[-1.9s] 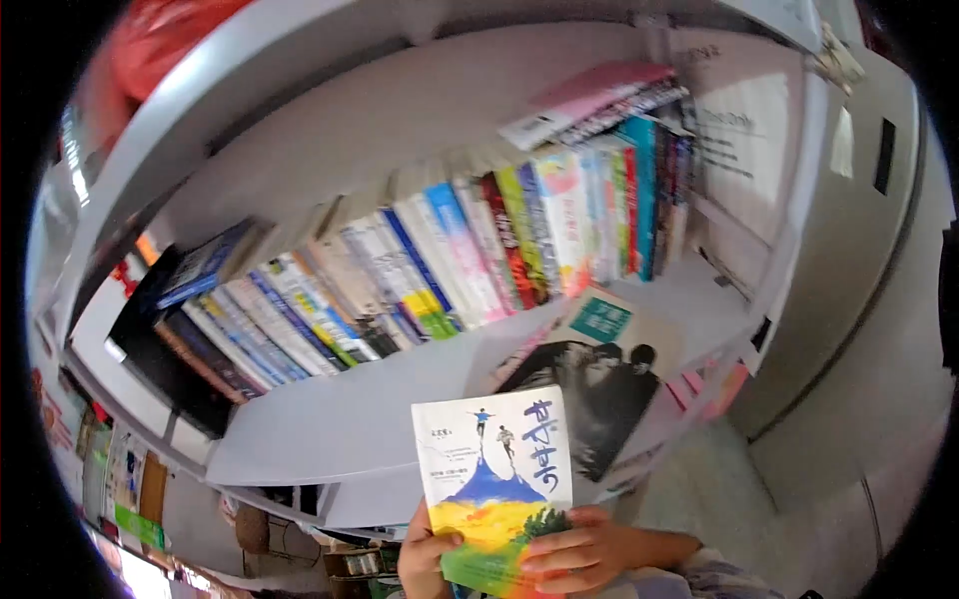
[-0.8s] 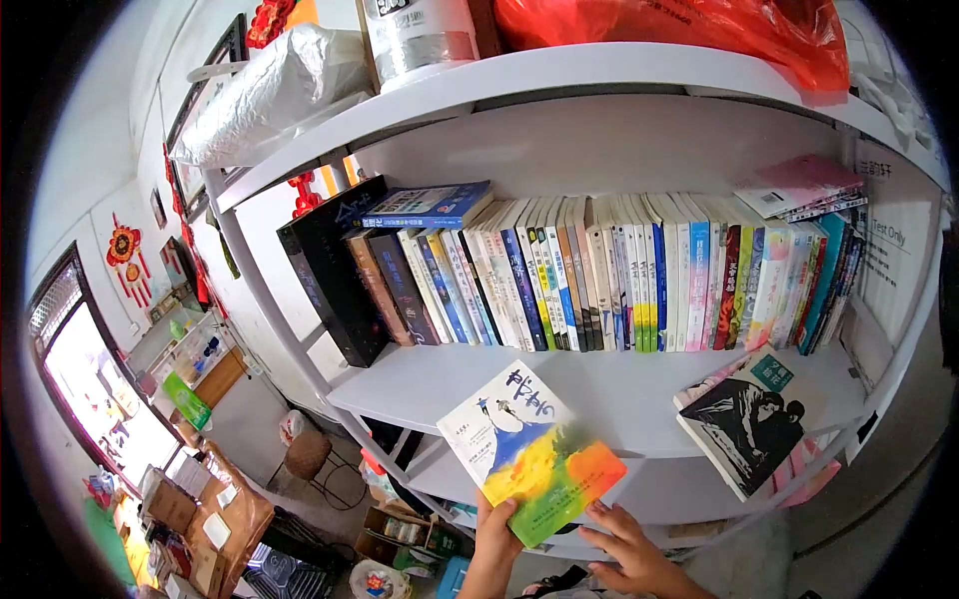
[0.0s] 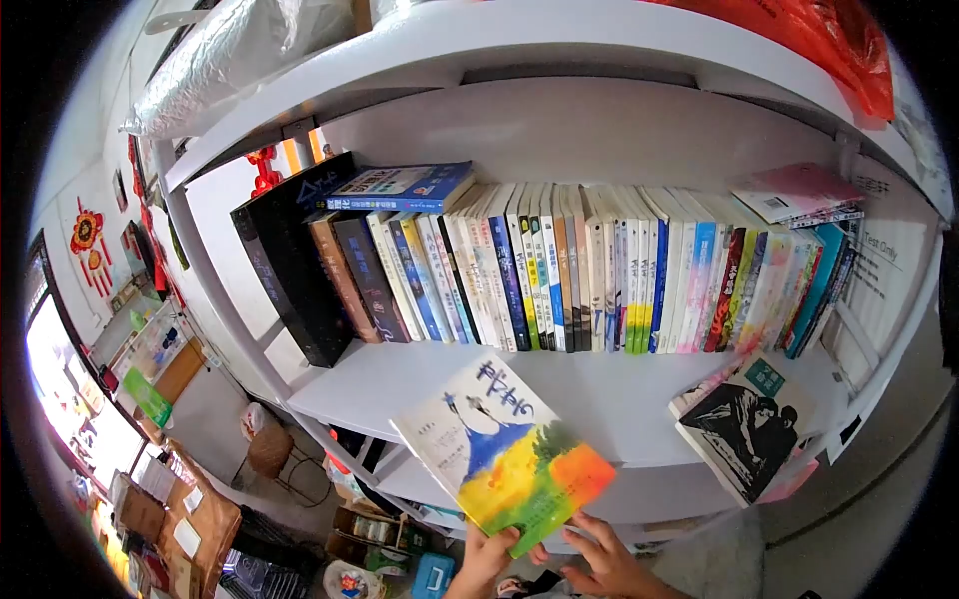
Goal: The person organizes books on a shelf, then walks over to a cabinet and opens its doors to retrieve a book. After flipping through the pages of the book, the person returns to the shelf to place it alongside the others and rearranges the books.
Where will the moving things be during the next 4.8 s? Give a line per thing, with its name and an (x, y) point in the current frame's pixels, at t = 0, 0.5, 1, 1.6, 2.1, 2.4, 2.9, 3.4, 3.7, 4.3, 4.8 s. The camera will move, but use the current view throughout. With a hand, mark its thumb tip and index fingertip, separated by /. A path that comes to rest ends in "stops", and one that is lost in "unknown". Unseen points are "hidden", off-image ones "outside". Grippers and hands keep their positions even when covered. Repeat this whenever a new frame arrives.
white paperback with blue mountain and yellow-green-orange cover: (503, 452) (458, 301) (464, 310) (461, 317) (462, 309) (458, 313) (446, 313) (452, 318) (451, 317) (456, 313) (458, 314)
left hand: (511, 525)/(519, 500) (476, 389)/(451, 387) (493, 396)/(467, 380) (491, 393)/(467, 392) (493, 397)/(470, 380) (492, 397)/(467, 377) (492, 399)/(473, 386) (494, 400)/(473, 381) (492, 399)/(476, 393) (489, 399)/(476, 386) (493, 395)/(483, 387)
right hand: (564, 567)/(566, 530) (536, 585)/(522, 555) (535, 586)/(520, 555) (518, 581)/(503, 550) (517, 568)/(507, 542) (515, 570)/(507, 548) (514, 575)/(511, 555) (513, 576)/(503, 555) (518, 575)/(509, 554) (533, 580)/(535, 565) (538, 576)/(536, 559)

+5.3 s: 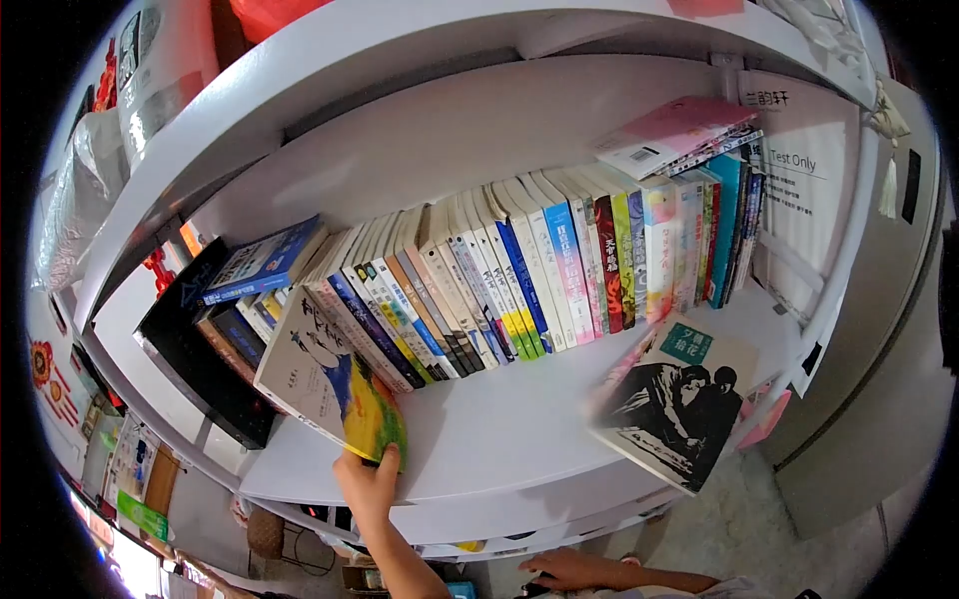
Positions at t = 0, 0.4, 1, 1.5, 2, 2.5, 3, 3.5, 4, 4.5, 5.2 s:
right hand: (535, 583)/(519, 567) (541, 579)/(525, 564) (538, 584)/(523, 571) (528, 598)/(520, 587) unknown

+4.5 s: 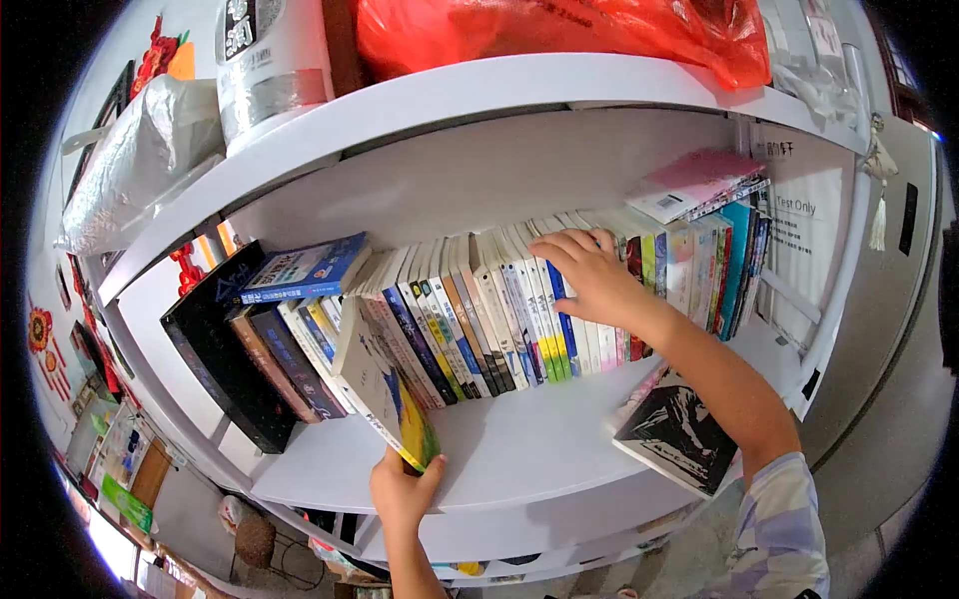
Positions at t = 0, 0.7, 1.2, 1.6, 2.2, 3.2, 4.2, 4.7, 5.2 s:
white paperback with blue mountain and yellow-green-orange cover: (384, 388) (383, 388) (387, 387) (386, 387) (380, 388) (440, 492) (476, 469) stops
white paperback with blue calligraphy and yellow-green corner: (554, 317) (554, 317) (554, 317) (554, 317) (555, 320) (563, 301) (603, 347) (639, 378) (501, 298)
left hand: (437, 463)/(414, 447) (440, 460)/(412, 444) (442, 461)/(414, 445) (438, 459)/(412, 440) (437, 458)/(413, 442) (390, 531)/(415, 520) (446, 360)/(421, 319) (447, 369)/(412, 318) (408, 356)/(408, 326)
right hand: (563, 303)/(538, 250) (550, 309)/(542, 240) (549, 311)/(539, 248) (542, 312)/(538, 259) (568, 298)/(545, 262) (580, 365)/(576, 336) (633, 411)/(637, 391) (648, 429)/(690, 359) (535, 362)/(538, 245)

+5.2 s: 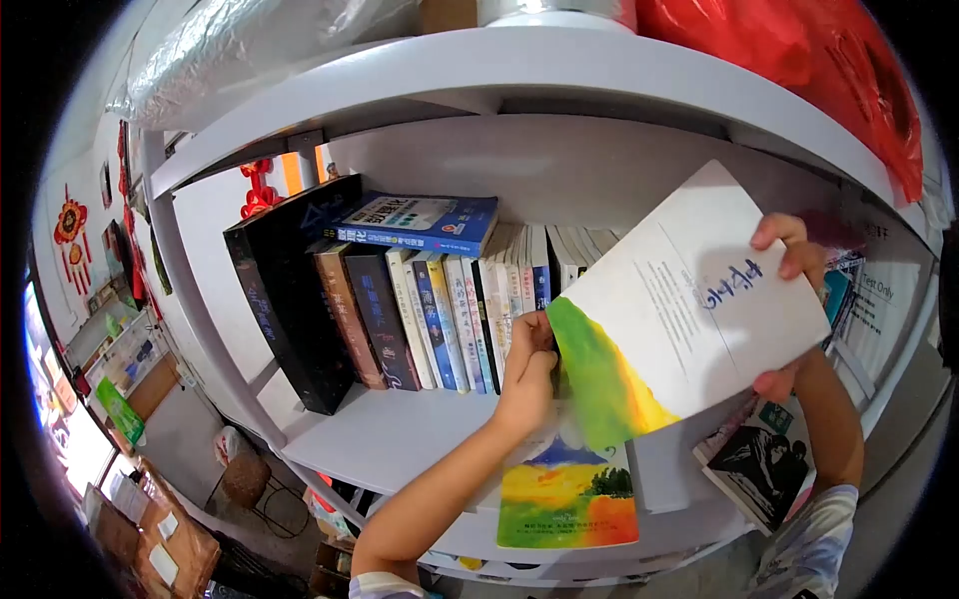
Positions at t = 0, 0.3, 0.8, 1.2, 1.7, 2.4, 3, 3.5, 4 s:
white paperback with blue calligraphy and yellow-green corner: (689, 311) (664, 275) (595, 251) (639, 256) (613, 253) (613, 258) (614, 246) (559, 258) (551, 276)
left hand: (551, 347)/(554, 314) (568, 339)/(559, 300) (522, 322)/(540, 304) (531, 330)/(537, 311) (554, 328)/(560, 313) (570, 335)/(559, 298) (571, 331)/(558, 302) (567, 345)/(537, 323) (573, 361)/(546, 363)
right hand: (744, 383)/(785, 277) (731, 326)/(738, 199) (596, 249)/(585, 141) (658, 259)/(637, 147) (647, 232)/(623, 140) (650, 302)/(630, 166) (623, 274)/(613, 164) (553, 229)/(550, 161) (542, 271)/(535, 180)

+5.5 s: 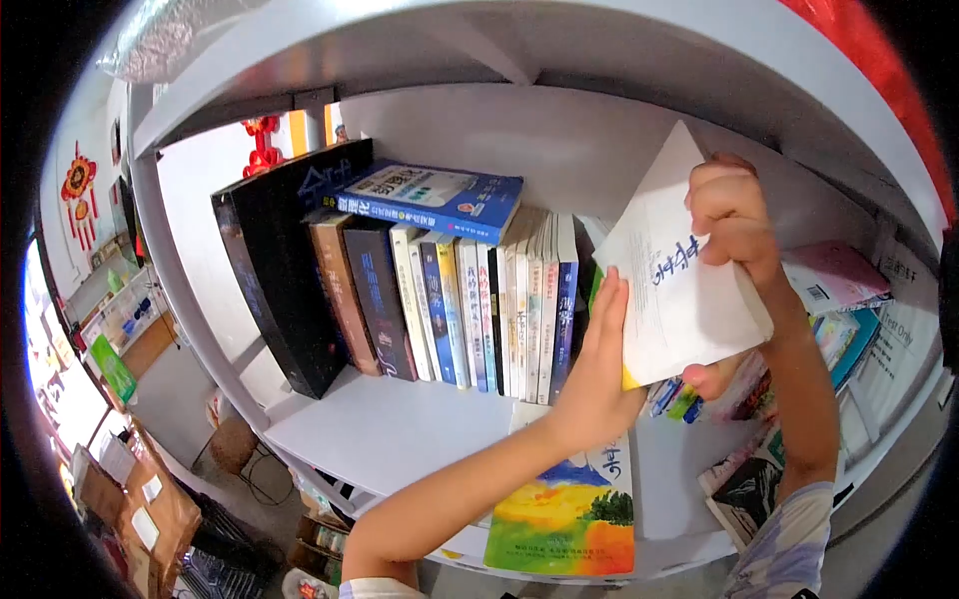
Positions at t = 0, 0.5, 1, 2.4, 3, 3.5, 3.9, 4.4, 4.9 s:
white paperback with blue calligraphy and yellow-green corner: (677, 273) (626, 270) (641, 260) (637, 229) (632, 261) (614, 273) (593, 286) (572, 327) (575, 326)
left hand: (635, 378)/(616, 278) (619, 385)/(584, 323) (615, 399)/(591, 324) (630, 372)/(593, 310) (634, 359)/(614, 316) (602, 400)/(583, 396) (593, 363)/(575, 333) (582, 358)/(564, 352) (574, 364)/(587, 293)
right hand: (678, 352)/(702, 248) (639, 280)/(641, 196) (657, 247)/(659, 163) (662, 195)/(651, 112) (649, 237)/(631, 145) (628, 257)/(617, 185) (608, 283)/(598, 217) (575, 296)/(579, 231) (603, 291)/(604, 247)

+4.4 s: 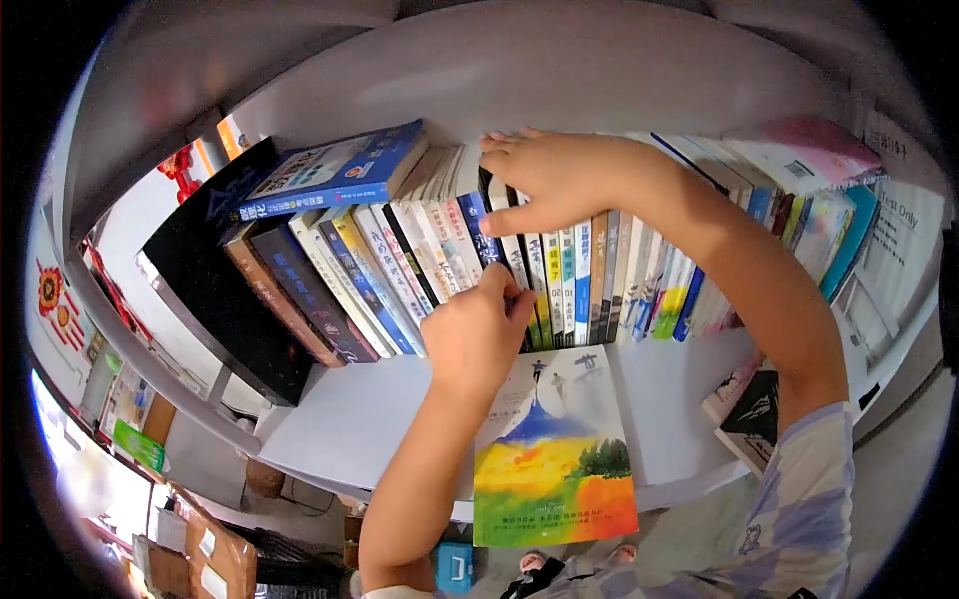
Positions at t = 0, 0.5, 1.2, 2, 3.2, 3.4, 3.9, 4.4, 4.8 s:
left hand: (526, 297)/(502, 296) (519, 305)/(498, 224) (520, 344)/(526, 253) (528, 359)/(532, 352) (482, 321)/(510, 298) (481, 317)/(510, 293) (498, 349)/(525, 321) (489, 359)/(529, 347) (502, 362)/(531, 347)
right hand: (488, 231)/(482, 156) (522, 216)/(518, 165) (548, 235)/(519, 164) (546, 238)/(522, 167) (538, 228)/(527, 161) (541, 226)/(527, 161) (546, 232)/(522, 165) (574, 547)/(547, 456) (615, 543)/(587, 484)

